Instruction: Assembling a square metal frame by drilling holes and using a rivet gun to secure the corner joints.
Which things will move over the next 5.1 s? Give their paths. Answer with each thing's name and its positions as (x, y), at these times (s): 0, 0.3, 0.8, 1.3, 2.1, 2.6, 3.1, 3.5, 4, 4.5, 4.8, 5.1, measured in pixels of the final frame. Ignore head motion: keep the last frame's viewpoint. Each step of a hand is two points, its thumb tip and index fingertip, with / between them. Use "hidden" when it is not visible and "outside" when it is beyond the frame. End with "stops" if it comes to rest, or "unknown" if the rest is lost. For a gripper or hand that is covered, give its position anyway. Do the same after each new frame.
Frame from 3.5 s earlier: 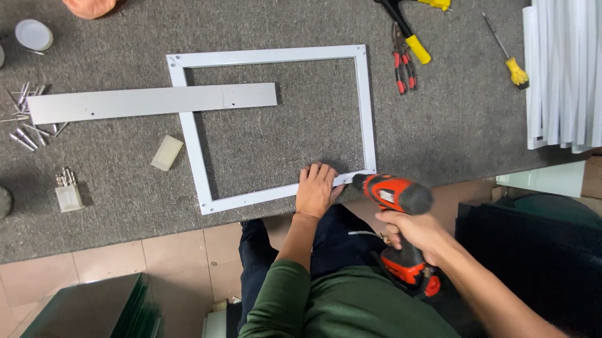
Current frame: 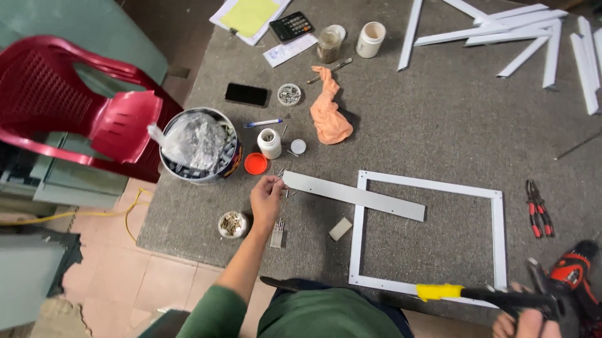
black rivet gun with yellow handles: hidden (440, 276) (448, 280) (457, 283) (480, 277) (450, 272) (442, 270) (462, 278) (438, 291) (465, 309) (459, 311) (424, 316)
silver blind rivet: hidden (344, 192) (402, 212) (416, 222) (476, 234) (487, 237) (468, 230) (455, 236) (378, 241) (406, 252) (405, 258) hidden
small brass hanger clip: hidden hidden hidden hidden hidden hidden hidden (234, 217) (369, 224) (411, 250) (402, 259) (393, 271)
left hand: (282, 183)/(282, 180) (340, 190)/(339, 185) (406, 212)/(403, 209) (422, 222)/(416, 218) (250, 175)/(253, 165) (285, 246)/(289, 243) (231, 222)/(230, 224) (245, 216)/(242, 215) (366, 225)/(364, 224) (406, 255)/(400, 261) (403, 265)/(396, 272) (391, 298)/(392, 301)

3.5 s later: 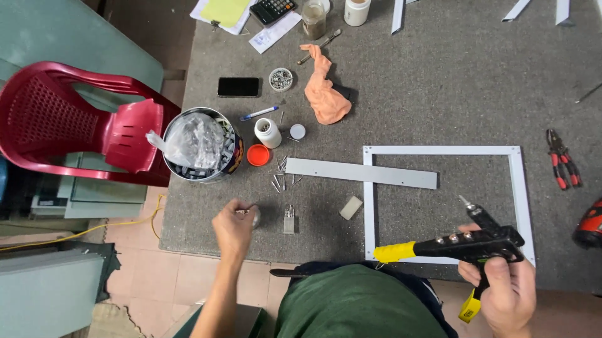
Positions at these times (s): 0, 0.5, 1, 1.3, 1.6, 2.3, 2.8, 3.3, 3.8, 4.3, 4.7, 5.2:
black rivet gun with yellow handles: (461, 249) (415, 257) (433, 266) (440, 278) (426, 302) (413, 294) (421, 293) (412, 295) (411, 300) (419, 306) (415, 300) (402, 290)
silver blind rivet: (465, 201) (384, 217) (413, 226) (418, 229) hidden hidden hidden hidden hidden hidden hidden hidden
small brass hanger clip: (242, 211) (369, 202) (418, 224) (416, 231) (410, 243) (400, 262) hidden hidden hidden hidden hidden hidden
left hand: (252, 208)/(250, 207) (365, 202)/(364, 202) (410, 228)/(404, 236) (415, 237)/(408, 245) (410, 270)/(412, 272) (401, 267)/(400, 270) (401, 265)/(398, 267) (402, 266)/(397, 267) (410, 285)/(405, 280) (431, 307)/(406, 287) (423, 306)/(400, 287) (414, 281)/(402, 280)
right hand: (490, 256)/(466, 234) (433, 268)/(421, 238) (445, 278)/(438, 251) (438, 282)/(440, 270) (427, 284)/(431, 296) (411, 275)/(420, 291) (409, 271)/(423, 287) (409, 272)/(421, 292) (404, 271)/(413, 291) (407, 278)/(419, 283) outside/(411, 337) (398, 331)/(402, 331)

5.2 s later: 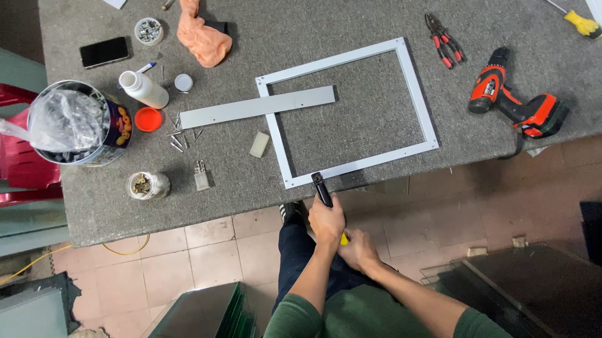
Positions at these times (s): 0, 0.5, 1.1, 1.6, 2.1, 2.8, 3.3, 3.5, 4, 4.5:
black rivet gun with yellow handles: (329, 208) (339, 197) (331, 208) (330, 207) (328, 205) (328, 205) (434, 266) (410, 251) (337, 206) (246, 176)
left hand: (335, 195)/(328, 200) (337, 205)/(336, 198) (330, 194)/(323, 203) (340, 193)/(327, 203) (333, 200)/(326, 206) (333, 200)/(329, 209) (360, 243)/(354, 243) (304, 233)/(301, 235) (198, 179)/(200, 183) (207, 136)/(203, 135)
right hand: (333, 246)/(339, 245) (351, 209)/(349, 202) (340, 228)/(341, 209) (331, 247)/(335, 237) (334, 249)/(332, 238) (328, 241)/(330, 240) (449, 291)/(451, 301) unknown

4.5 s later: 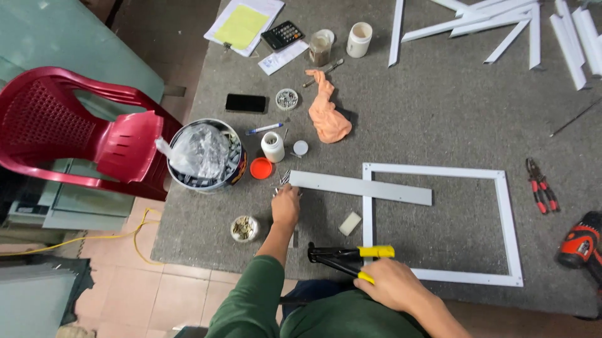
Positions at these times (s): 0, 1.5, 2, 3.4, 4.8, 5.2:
black rivet gun with yellow handles: (344, 259) (513, 265) (512, 246) (377, 260) (539, 335) (522, 322)
silver blind rivet: hidden (583, 238) (552, 207) (358, 223) (504, 294) (485, 282)
small brass hanger clip: hidden hidden hidden (264, 216) (499, 296) (476, 283)
left hand: (299, 197)/(296, 196) (572, 230)/(561, 230) (554, 209)/(559, 207) (268, 213)/(261, 218) (502, 299)/(498, 299) (480, 284)/(477, 285)
right hand: (356, 283)/(376, 289) (559, 260)/(508, 259) (554, 240)/(505, 247) (404, 254)/(386, 249) (540, 328)/(539, 329) (516, 304)/(519, 303)

